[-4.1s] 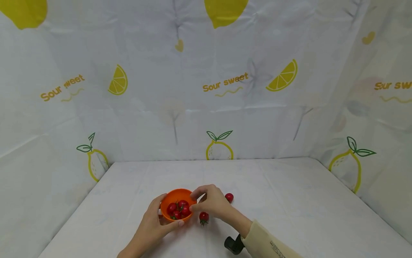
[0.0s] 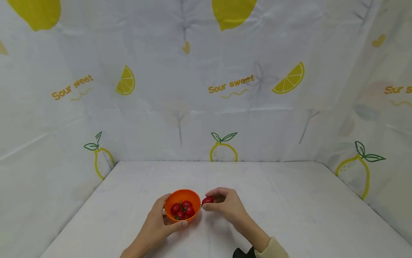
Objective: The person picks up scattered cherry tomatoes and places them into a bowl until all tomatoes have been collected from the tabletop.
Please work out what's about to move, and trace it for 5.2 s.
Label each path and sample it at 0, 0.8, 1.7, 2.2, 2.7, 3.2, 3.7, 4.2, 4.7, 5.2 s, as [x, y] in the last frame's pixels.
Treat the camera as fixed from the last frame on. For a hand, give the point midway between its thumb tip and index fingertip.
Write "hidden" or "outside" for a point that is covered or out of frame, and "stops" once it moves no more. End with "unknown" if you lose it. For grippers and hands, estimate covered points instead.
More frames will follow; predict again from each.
red cherry tomato: [208, 201] [197, 200] stops
right hand: [208, 202] [196, 201] [217, 186] [233, 183] [239, 186] [240, 189] [238, 193] [237, 196] stops

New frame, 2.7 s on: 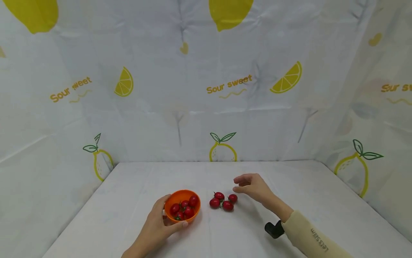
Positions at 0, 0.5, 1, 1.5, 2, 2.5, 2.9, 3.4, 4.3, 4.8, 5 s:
red cherry tomato: [233, 199] [233, 199] [233, 199] [232, 198] [232, 198] [233, 197] [233, 197] [232, 197] [228, 187] [215, 183] [206, 187]
right hand: [238, 186] [239, 188] [238, 192] [236, 196] [235, 197] [235, 198] [235, 198] [234, 198] [230, 187] [217, 183] [209, 185]

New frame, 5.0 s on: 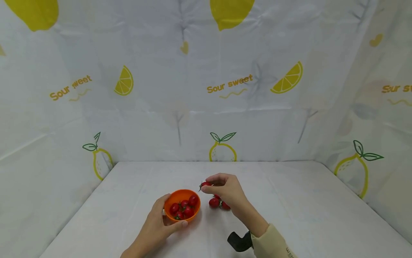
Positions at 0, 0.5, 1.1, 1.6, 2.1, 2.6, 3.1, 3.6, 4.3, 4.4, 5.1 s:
red cherry tomato: [206, 186] [196, 197] [194, 202] [192, 204] [188, 214] stops
right hand: [208, 185] [197, 198] [195, 204] [194, 205] [194, 199] [197, 194] [200, 192] [226, 187] [234, 194] [234, 195] [230, 203]

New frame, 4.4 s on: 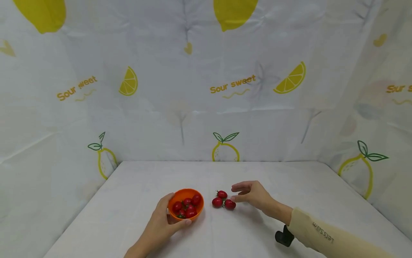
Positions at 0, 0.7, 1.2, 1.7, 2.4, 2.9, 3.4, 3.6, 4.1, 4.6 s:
red cherry tomato: [230, 204] [229, 205] [229, 206] [229, 204] [228, 204] [225, 201] [223, 191] [220, 189] [210, 187] [197, 194]
right hand: [236, 194] [233, 203] [231, 208] [231, 206] [230, 206] [227, 203] [225, 192] [222, 189] [212, 187] [199, 196]

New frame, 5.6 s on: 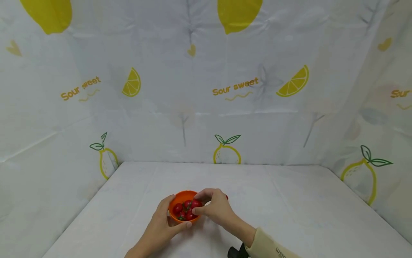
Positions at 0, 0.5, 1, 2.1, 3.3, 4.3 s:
right hand: [197, 207] [198, 207] [212, 189] [220, 201] [217, 211] [218, 205]

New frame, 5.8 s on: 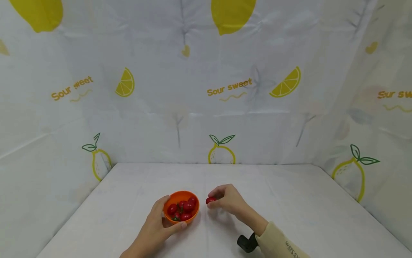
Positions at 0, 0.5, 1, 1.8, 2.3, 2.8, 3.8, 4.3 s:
red cherry tomato: [210, 201] [208, 199] [206, 197] [196, 197] [187, 195] [177, 198] stops
right hand: [212, 203] [210, 200] [209, 199] [197, 197] [188, 196] [198, 188] [220, 191] [219, 194]

